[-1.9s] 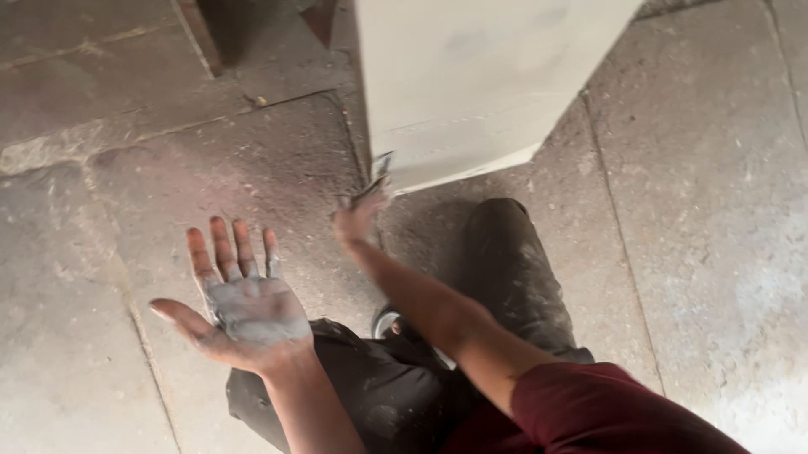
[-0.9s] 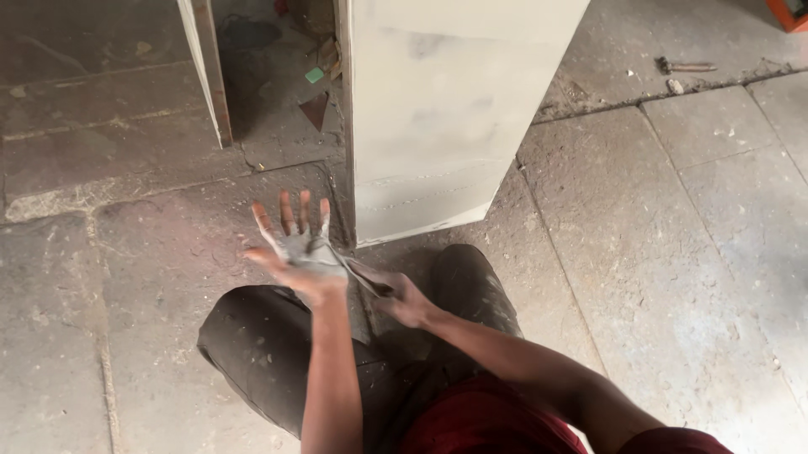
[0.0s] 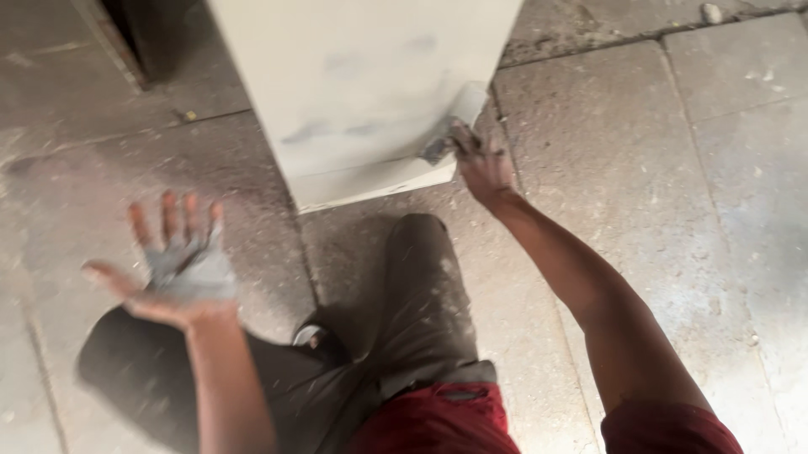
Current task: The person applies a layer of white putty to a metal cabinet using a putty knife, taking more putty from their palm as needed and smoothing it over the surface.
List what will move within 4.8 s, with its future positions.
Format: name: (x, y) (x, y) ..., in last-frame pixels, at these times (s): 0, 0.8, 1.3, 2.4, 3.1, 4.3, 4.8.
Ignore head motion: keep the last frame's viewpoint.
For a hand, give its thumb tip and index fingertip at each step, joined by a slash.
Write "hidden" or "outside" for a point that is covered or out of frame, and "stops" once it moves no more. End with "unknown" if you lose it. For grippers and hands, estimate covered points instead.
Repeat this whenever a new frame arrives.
putty knife: (457, 126) (385, 312) (368, 301) (451, 234) (423, 45) (199, 299) (204, 50)
left hand: (87, 274)/(135, 209) (368, 213)/(391, 205) (344, 319)/(294, 207) (243, 163)/(263, 173) outside/(92, 257) outside/(40, 233) (44, 286)/(106, 220)
right hand: (474, 157)/(452, 137) (428, 350)/(392, 316) (386, 372)/(357, 306) (450, 279)/(426, 243) (359, 77)/(441, 58) (231, 351)/(201, 291) (276, 87)/(218, 64)

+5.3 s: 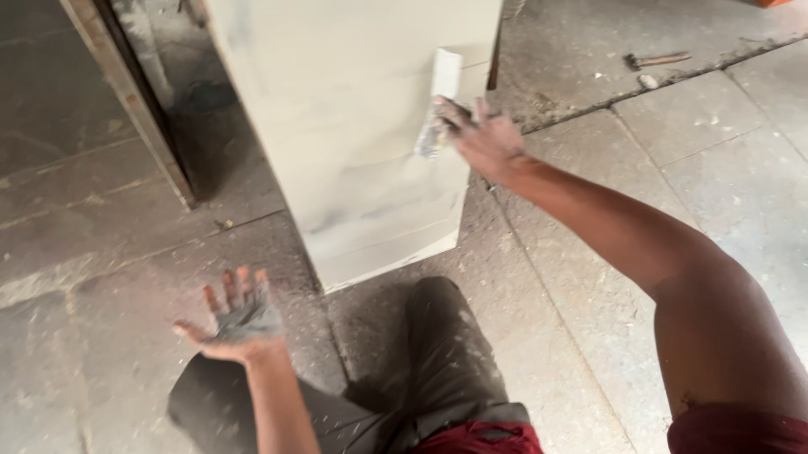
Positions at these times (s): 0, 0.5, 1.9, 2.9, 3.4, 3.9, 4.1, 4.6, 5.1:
putty knife: (441, 108) (480, 216) (559, 41) (414, 323) (497, 148) (402, 119) (301, 135) (248, 268) (445, 278)
left hand: (176, 328)/(206, 289) (354, 280)/(333, 256) (284, 270)/(329, 228) (379, 221)/(383, 244) (254, 258)/(275, 249) (149, 331)/(195, 296) (113, 358)/(162, 314) (182, 284)/(153, 226) (184, 257)/(247, 202)
right hand: (478, 140)/(451, 120) (508, 266)/(485, 217) outside/(562, 2) (453, 349)/(422, 317) (497, 170)/(500, 142) (354, 148)/(419, 120) (243, 167)/(317, 144) (311, 333)/(274, 273) (440, 293)/(439, 266)

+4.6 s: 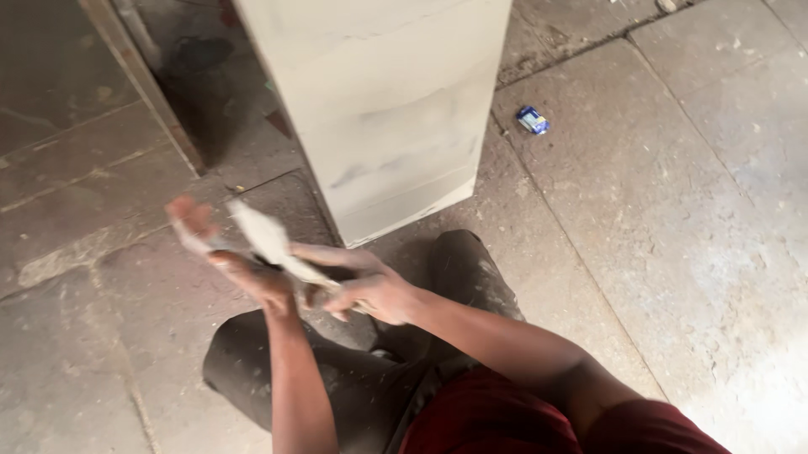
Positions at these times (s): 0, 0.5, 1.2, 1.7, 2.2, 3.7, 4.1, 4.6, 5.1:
putty knife: (274, 245) (459, 243) (370, 201) (328, 273) (408, 262) (528, 121) (463, 115) (202, 172) (308, 294)
left hand: (214, 265)/(175, 206) (208, 235)/(262, 175) (146, 313)/(180, 252) (273, 244)/(311, 238) (280, 274)/(325, 205) (264, 210)/(295, 200) (144, 356)/(159, 335) outside/(110, 396) (234, 290)/(188, 215)
right hand: (342, 306)/(300, 249) (454, 258)/(452, 231) (357, 225)/(371, 196) (366, 296)/(332, 277) (444, 339)/(401, 266) (517, 148)/(529, 117) (422, 146)/(470, 112) (187, 220)/(218, 164) (341, 340)/(303, 285)

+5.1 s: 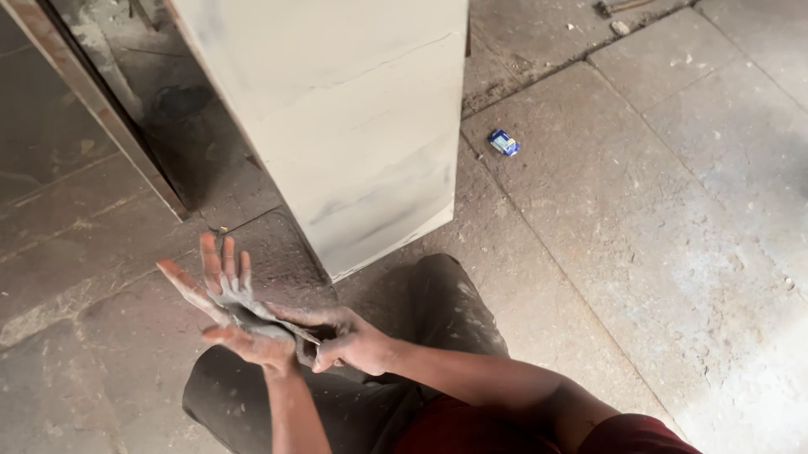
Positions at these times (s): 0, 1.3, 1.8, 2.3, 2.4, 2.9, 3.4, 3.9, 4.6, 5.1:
putty knife: (285, 324) (459, 132) (295, 203) (196, 336) (229, 325) (430, 163) (425, 38) (437, 172) (397, 254) (382, 282)
left hand: (206, 331)/(159, 264) (138, 368)/(163, 336) outside (120, 370)/(73, 312) (154, 352)/(118, 281) (173, 323)/(219, 253) (256, 276)/(266, 239) (286, 255)/(296, 231) (356, 271)/(295, 209) (185, 343)/(227, 256)
right hand: (322, 365)/(281, 316) (438, 163)/(460, 139) (252, 234)/(307, 206) (266, 387)/(217, 337) (290, 375)/(240, 325) (457, 191)/(429, 154) (448, 88)/(427, 33) (450, 207)/(436, 169) (444, 309)/(409, 261) (403, 305)/(381, 276)

